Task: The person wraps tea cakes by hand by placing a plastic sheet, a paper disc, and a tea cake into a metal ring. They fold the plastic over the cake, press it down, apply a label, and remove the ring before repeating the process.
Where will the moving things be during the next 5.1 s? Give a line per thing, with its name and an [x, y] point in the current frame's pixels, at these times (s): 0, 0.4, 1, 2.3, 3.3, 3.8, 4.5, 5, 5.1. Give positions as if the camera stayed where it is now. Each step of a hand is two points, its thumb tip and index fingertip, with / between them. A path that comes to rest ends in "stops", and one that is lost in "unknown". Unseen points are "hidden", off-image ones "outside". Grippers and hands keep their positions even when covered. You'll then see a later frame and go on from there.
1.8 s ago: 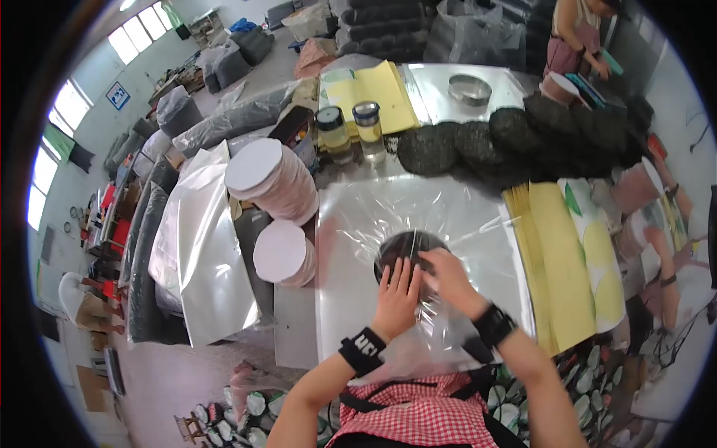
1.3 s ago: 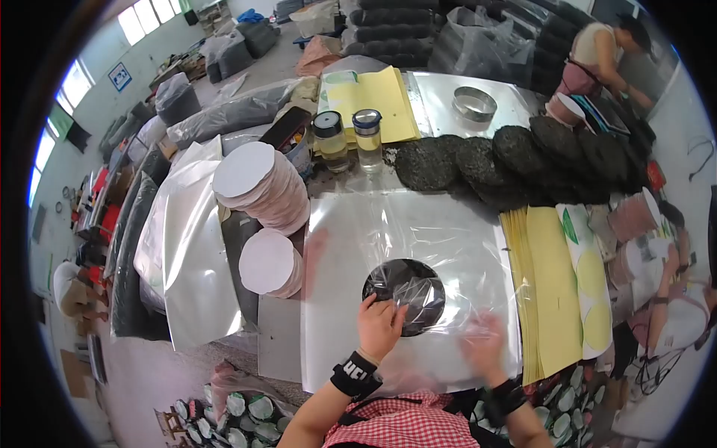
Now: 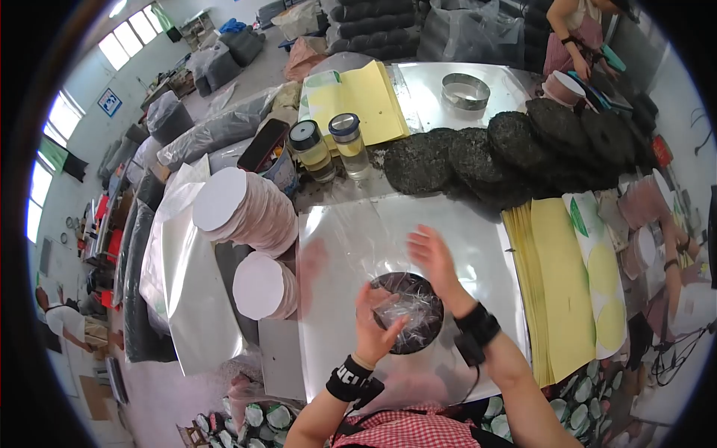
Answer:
metal ring mold: [406, 312] [406, 312] [406, 312] [406, 312] [397, 374] [389, 379] [400, 305] stops
dark round tea cake: [406, 311] [397, 321] [397, 317] [399, 323] outside hidden hidden hidden hidden
clear plastic sheet: [403, 293] [397, 319] [399, 315] [399, 323] outside hidden hidden hidden hidden
round green and white label: hidden hidden hidden [395, 330] outside hidden hidden hidden hidden
left hand: [405, 318]/[372, 284] [403, 320]/[398, 306] [414, 331]/[403, 293] [417, 334]/[418, 303] [366, 385]/[354, 362] [341, 406]/[337, 399] [303, 344]/[294, 327] [282, 314]/[274, 301] [279, 313]/[272, 302]
right hand: [423, 263]/[418, 240] [415, 302]/[404, 305] [413, 325]/[414, 321] [397, 336]/[407, 295] [361, 380]/[353, 367] [419, 406]/[426, 384] [438, 393]/[431, 381] [429, 190]/[418, 170] [430, 180]/[421, 163]

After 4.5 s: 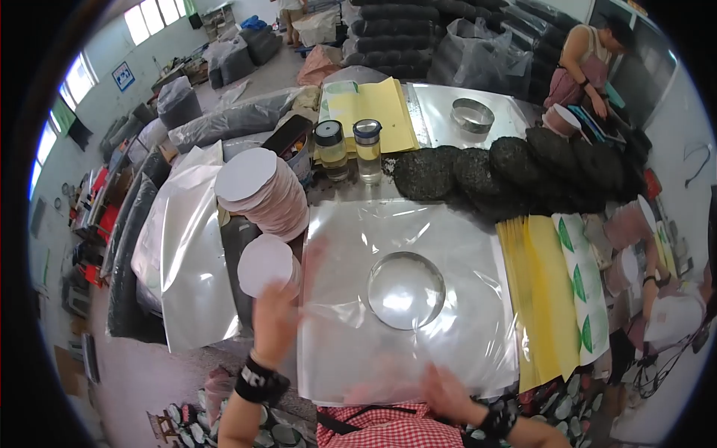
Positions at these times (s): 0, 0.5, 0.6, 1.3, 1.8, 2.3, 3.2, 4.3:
dark round tea cake: [425, 174] [424, 173] [425, 171] [411, 286] [406, 290] [405, 289] [405, 302] [393, 303]
left hand: [307, 324]/[302, 306] [288, 294]/[282, 281] [286, 293]/[280, 281] [394, 347]/[406, 336] [392, 305]/[392, 263] [369, 372]/[360, 366] [388, 360]/[380, 325] [397, 323]/[388, 315]
right hand: [429, 390]/[423, 377] [433, 198]/[426, 179] [435, 189]/[429, 173] [428, 325]/[424, 300] [410, 286]/[411, 268] [411, 321]/[412, 266] [514, 298]/[519, 284] [472, 320]/[481, 298]

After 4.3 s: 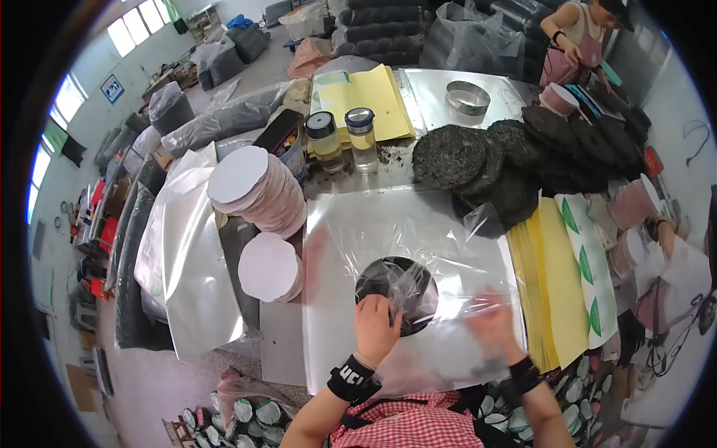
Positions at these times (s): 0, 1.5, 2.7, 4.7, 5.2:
clear plastic sheet: [410, 282] [389, 301] [389, 298] hidden hidden
left hand: [402, 315]/[392, 307] [407, 321]/[396, 282] [410, 318]/[407, 286] unknown
right hand: [478, 308]/[487, 284] [403, 306]/[397, 291] [436, 330]/[452, 285] unknown

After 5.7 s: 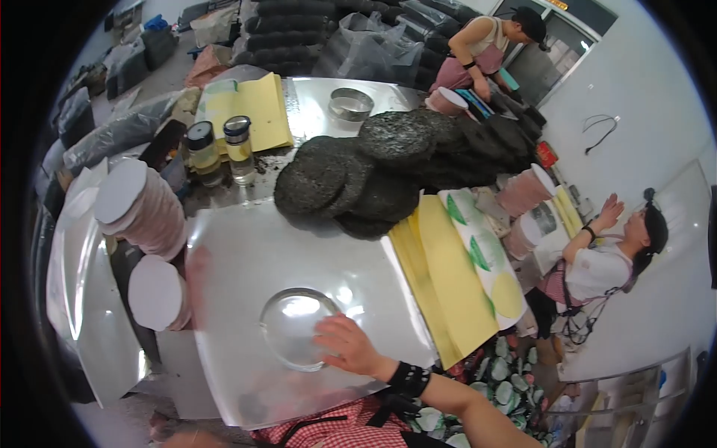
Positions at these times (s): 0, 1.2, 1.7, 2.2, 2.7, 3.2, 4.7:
metal ring mold: [303, 328] [292, 297] stops
dark round tea cake: [309, 184] [309, 184] [309, 184] [291, 133] [289, 290] [292, 290] [294, 297]
clear plastic sheet: [306, 309] [306, 309] [306, 309] [306, 309] [306, 309] [294, 296] [288, 282]
white paper disc: [156, 292] [153, 289] [155, 290] [290, 287] hidden hidden hidden
left hand: outside [172, 325]/[161, 305] [169, 325]/[162, 309] [292, 325]/[293, 310] [286, 305]/[281, 275] [298, 346]/[289, 317] [270, 310]/[248, 289]
right hand: [324, 359]/[325, 344] [390, 354]/[384, 345] [308, 198]/[303, 186] [322, 167]/[315, 151] [303, 309]/[296, 266] [301, 310]/[296, 272] [274, 310]/[273, 282]

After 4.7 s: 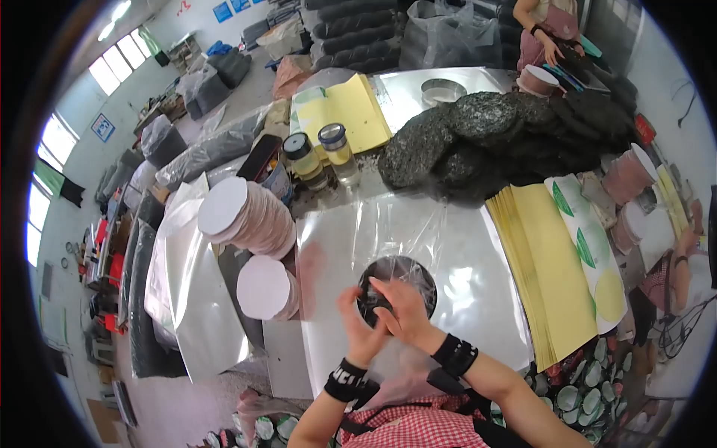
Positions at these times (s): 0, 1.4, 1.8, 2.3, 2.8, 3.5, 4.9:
metal ring mold: [398, 295] [398, 295] [398, 295] [398, 295] [398, 295] [416, 331] [395, 291]
dark round tea cake: [398, 293] [399, 294] [400, 294] [396, 295] [392, 296] [364, 318] hidden
clear plastic sheet: [394, 278] [397, 294] [398, 295] [397, 295] [395, 296] [366, 316] hidden
round green and white label: [586, 245] [586, 245] [592, 242] [460, 276] [377, 297] [356, 322] hidden
left hand: [375, 305]/[354, 285] [414, 311]/[405, 279] [414, 311]/[405, 280] [414, 311]/[405, 281] [404, 315]/[401, 287] [386, 348]/[377, 319] [298, 328]/[288, 313]
right hand: [377, 306]/[377, 280] [422, 297]/[421, 291] [583, 259]/[585, 252] [472, 304]/[481, 271] [389, 304]/[389, 263] [381, 329]/[378, 315] [456, 404]/[452, 393]

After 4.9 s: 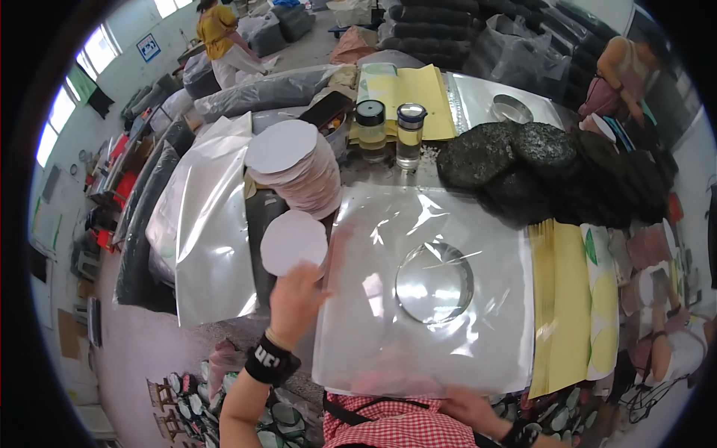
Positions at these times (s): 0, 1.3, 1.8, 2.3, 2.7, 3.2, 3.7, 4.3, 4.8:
dark round tea cake: [475, 155] [430, 281] [431, 281] [430, 278] [428, 282] [426, 282] [425, 282] [428, 288] [441, 295]
clear plastic sheet: [428, 288] [427, 289] [429, 288] [425, 286] [430, 272] [431, 274] [424, 273] [409, 261] [436, 291]
left hand: [327, 298]/[321, 281] [418, 305]/[428, 251] [422, 307]/[429, 266] [395, 388]/[404, 375] [444, 340]/[431, 298] [442, 335]/[428, 301] [439, 324]/[431, 301] [403, 265]/[393, 243] [441, 299]/[434, 280]
right hand: [450, 410]/[449, 399] [441, 298]/[448, 253] [441, 290]/[446, 267] [432, 309]/[443, 282] [498, 299]/[505, 289] [551, 291]/[551, 283] [481, 412]/[482, 399] [418, 296]/[426, 280] [464, 284]/[452, 278]

